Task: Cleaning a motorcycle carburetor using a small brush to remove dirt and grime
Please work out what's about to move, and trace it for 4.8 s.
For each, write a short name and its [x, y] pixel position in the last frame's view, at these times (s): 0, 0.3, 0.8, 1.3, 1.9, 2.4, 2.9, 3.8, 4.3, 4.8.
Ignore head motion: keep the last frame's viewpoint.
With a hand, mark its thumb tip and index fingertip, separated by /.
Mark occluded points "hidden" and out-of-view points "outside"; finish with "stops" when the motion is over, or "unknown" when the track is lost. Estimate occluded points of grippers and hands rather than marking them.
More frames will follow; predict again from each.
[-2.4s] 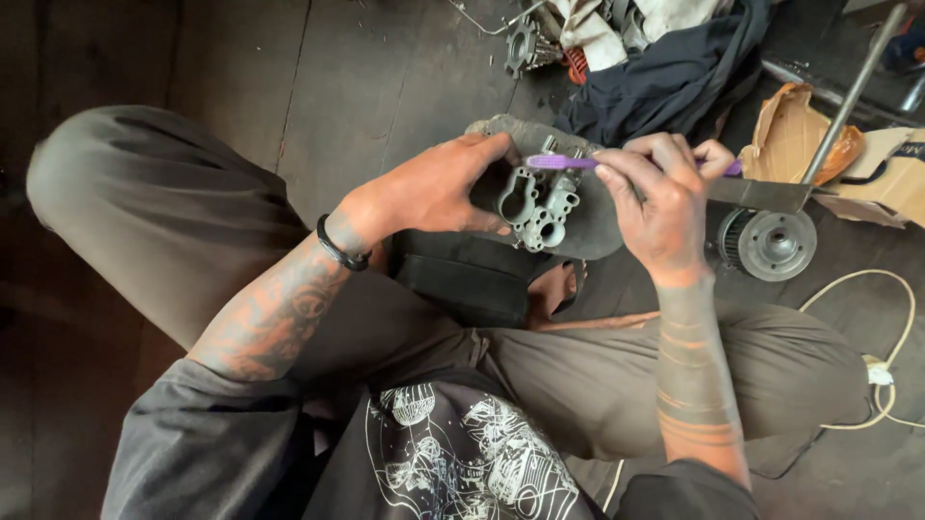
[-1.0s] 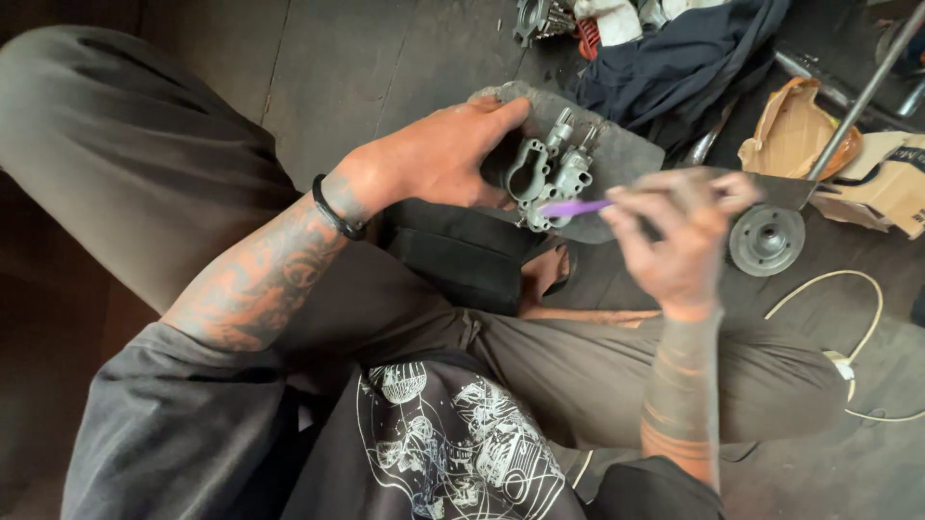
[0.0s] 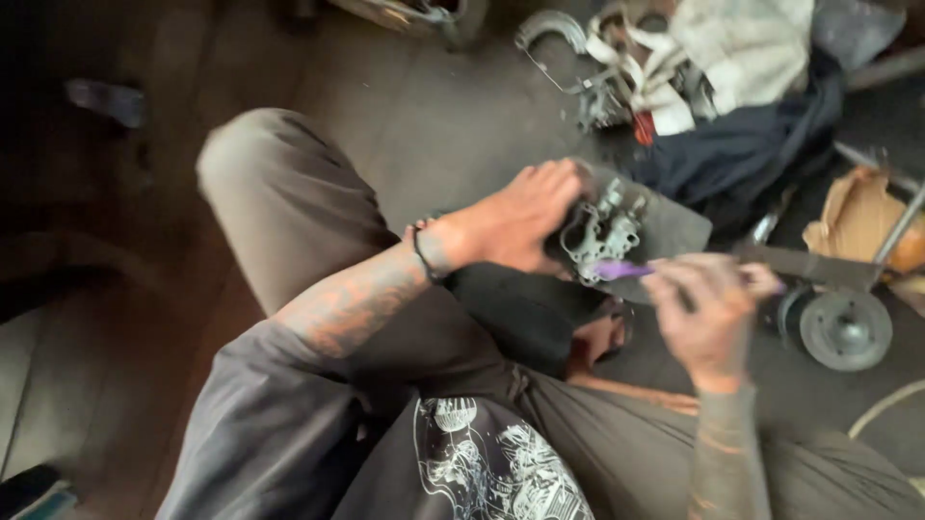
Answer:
purple toothbrush: [685, 277] [660, 270] [742, 238] [664, 245] [666, 247] [723, 236] [727, 234] [718, 239] [697, 238] [736, 226]
left hand: [563, 276]/[585, 191] [567, 304]/[602, 192] [573, 293]/[599, 206] [575, 288]/[610, 190] [577, 282]/[611, 185] [579, 284]/[614, 182] [578, 279]/[615, 181] stops
right hand: [648, 275]/[653, 269] [618, 267]/[626, 266] [705, 222]/[707, 237] [625, 245]/[626, 246] [623, 243]/[632, 238] [675, 226]/[687, 225] [684, 222]/[690, 227] [669, 225]/[671, 232] [651, 227]/[650, 237] [689, 212]/[703, 217]

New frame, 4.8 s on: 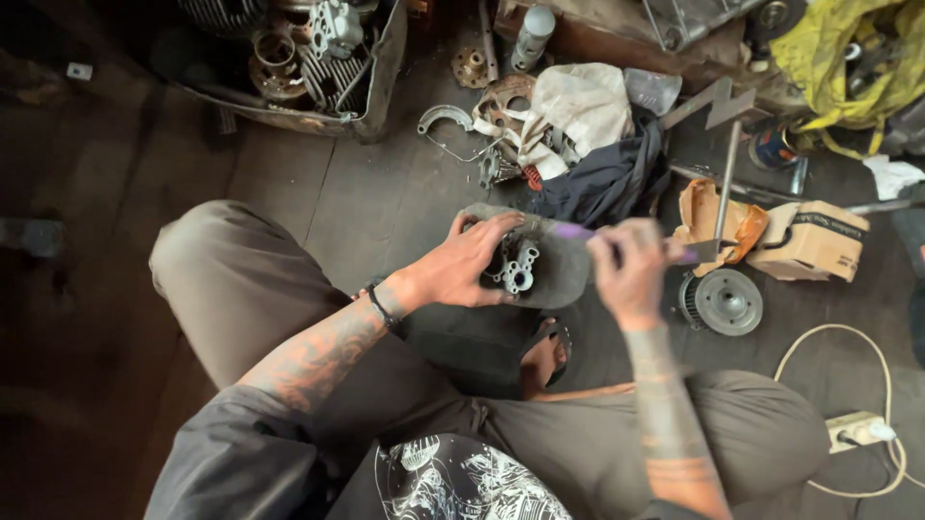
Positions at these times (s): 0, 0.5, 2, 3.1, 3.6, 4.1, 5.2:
purple toothbrush: [624, 244] [570, 264] [614, 235] [567, 265] [617, 240] [569, 266] [608, 263]
left hand: [510, 307]/[520, 221] [504, 301]/[516, 217] [512, 300]/[522, 217] [504, 301]/[520, 222] [496, 299]/[521, 219] [490, 292]/[520, 218] [492, 288]/[527, 229]
right hand: [588, 240]/[600, 242] [534, 266]/[544, 263] [581, 236]/[590, 232] [534, 271]/[543, 267] [582, 238]/[592, 237] [533, 269]/[541, 267] [566, 261]/[568, 260]

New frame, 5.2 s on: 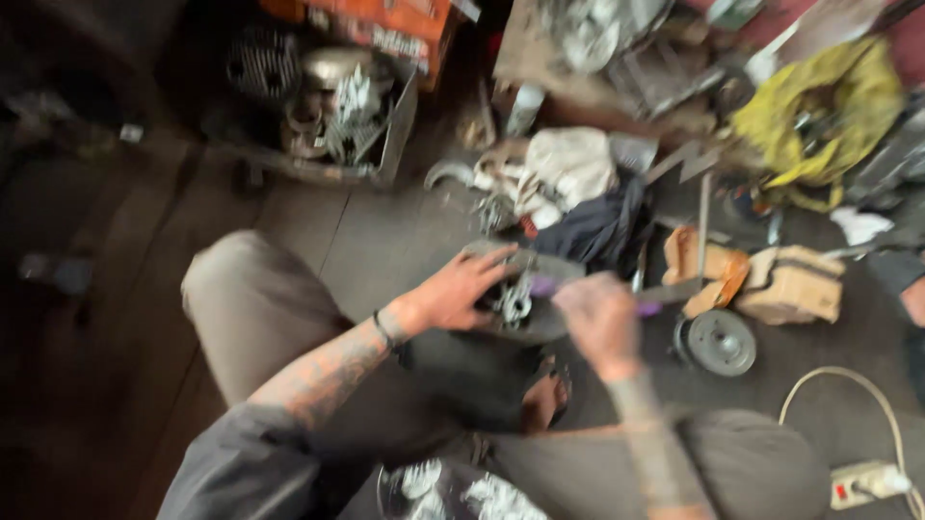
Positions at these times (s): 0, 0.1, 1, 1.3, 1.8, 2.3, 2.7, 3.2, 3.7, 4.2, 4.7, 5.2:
purple toothbrush: [596, 296] [629, 284] [603, 295] [588, 301] [600, 295] [597, 297] [609, 278] [582, 297] [581, 293] [594, 287] [588, 294] [570, 312]
right hand: [556, 294]/[558, 293] [603, 273]/[605, 277] [566, 287]/[571, 296] [546, 297]/[551, 304] [571, 290]/[575, 296] [558, 292]/[566, 300] [578, 273]/[583, 273] [542, 297]/[547, 305] [544, 294]/[549, 296] [563, 287]/[568, 287] [551, 295]/[553, 301] [537, 318]/[540, 312]

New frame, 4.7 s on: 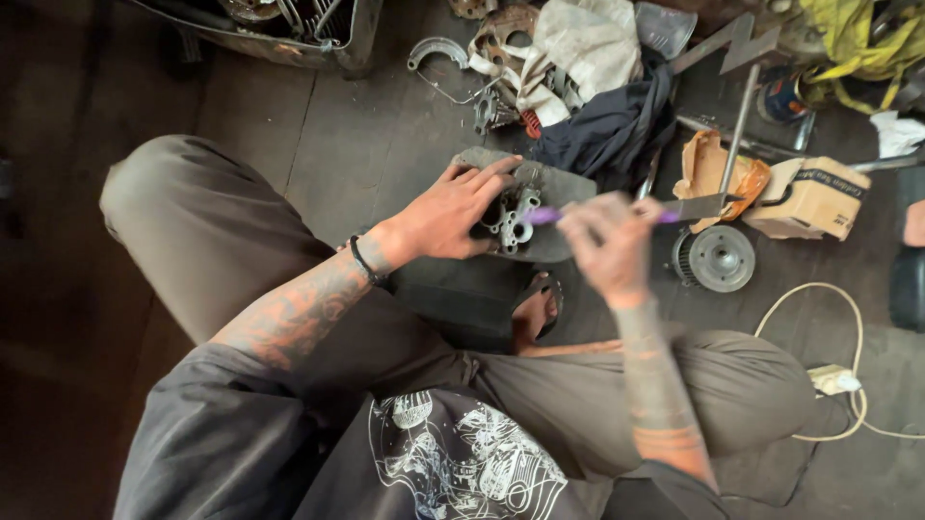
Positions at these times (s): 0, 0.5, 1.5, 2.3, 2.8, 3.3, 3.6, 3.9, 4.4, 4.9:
purple toothbrush: [604, 217] [581, 236] [620, 210] [611, 208] [568, 223] [569, 221] [566, 225] [567, 228] [580, 229] [591, 227]
right hand: [561, 216]/[562, 223] [542, 241]/[546, 235] [579, 202]/[583, 207] [567, 204]/[570, 208] [530, 227]/[532, 225] [528, 224]/[528, 227] [525, 232]/[528, 229] [530, 237]/[532, 236] [539, 234]/[544, 238] [548, 234]/[551, 232]

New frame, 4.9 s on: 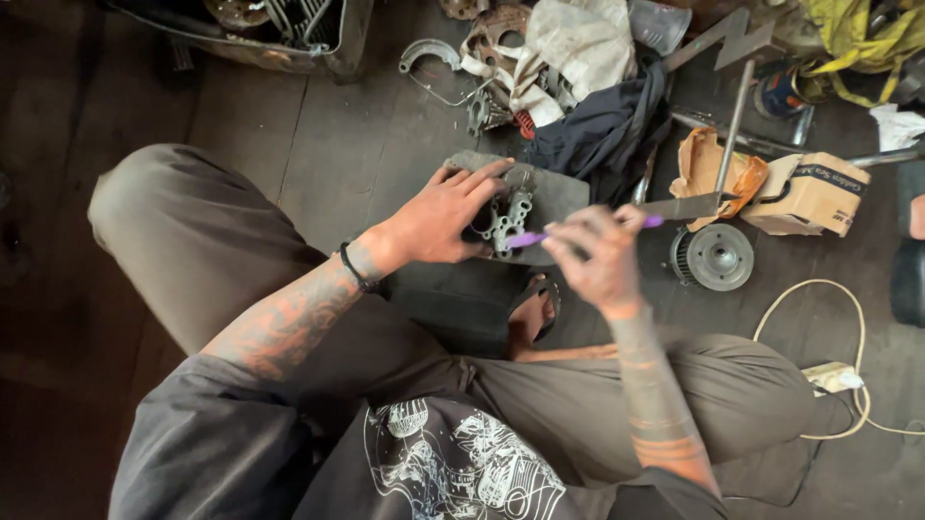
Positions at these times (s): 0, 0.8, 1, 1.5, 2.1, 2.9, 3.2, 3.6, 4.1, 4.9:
purple toothbrush: [585, 231] [613, 207] [583, 221] [599, 220] [613, 213] [605, 215] [613, 208] [619, 210] [589, 226] [586, 230]
right hand: [542, 238]/[546, 237] [575, 205]/[581, 203] [540, 224]/[545, 229] [550, 215]/[554, 224] [573, 205]/[578, 212] [563, 209]/[567, 217] [565, 208]/[570, 212] [580, 203]/[589, 202] [545, 228]/[543, 238] [537, 230]/[542, 237]

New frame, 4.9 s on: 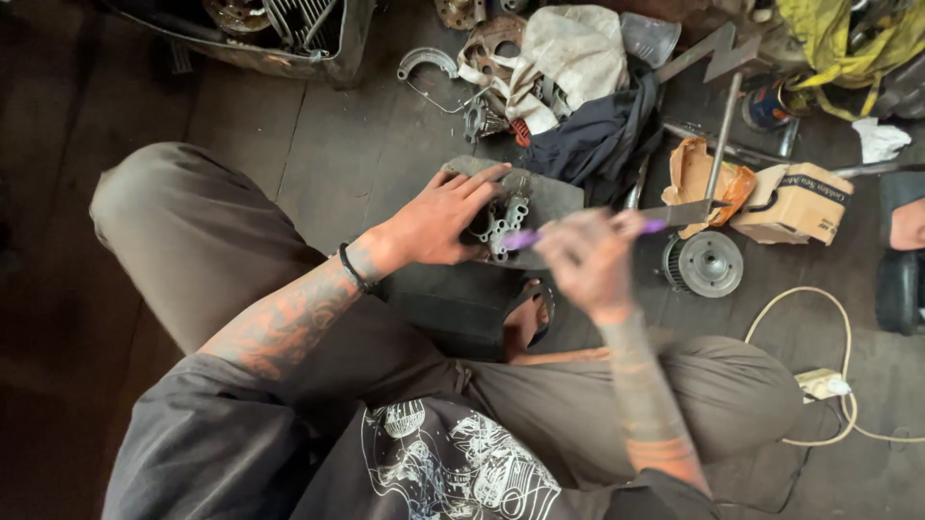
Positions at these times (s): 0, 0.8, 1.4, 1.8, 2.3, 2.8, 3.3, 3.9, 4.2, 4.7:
purple toothbrush: [584, 233] [590, 233] [594, 236] [627, 215] [583, 230] [577, 233] [523, 310] [516, 321] [525, 288] [506, 319]
silver metal carburetor: [500, 225] [505, 224] [504, 224] [501, 224] [508, 225] [518, 221] [513, 220] [511, 222] stops
left hand: [483, 254]/[502, 192] [482, 255]/[505, 193] [484, 258]/[503, 193] [482, 258]/[501, 193] [484, 259]/[506, 194] [503, 264]/[529, 198] [503, 266]/[531, 203] [502, 269]/[525, 204] stops
right hand: [536, 233]/[541, 240] [553, 234]/[558, 237] [553, 237]/[558, 244] [587, 213]/[597, 215] [538, 234]/[545, 229] [574, 237]/[585, 203] [515, 317]/[530, 292] [509, 321]/[518, 300] [519, 291]/[525, 265] [498, 321]/[506, 298]

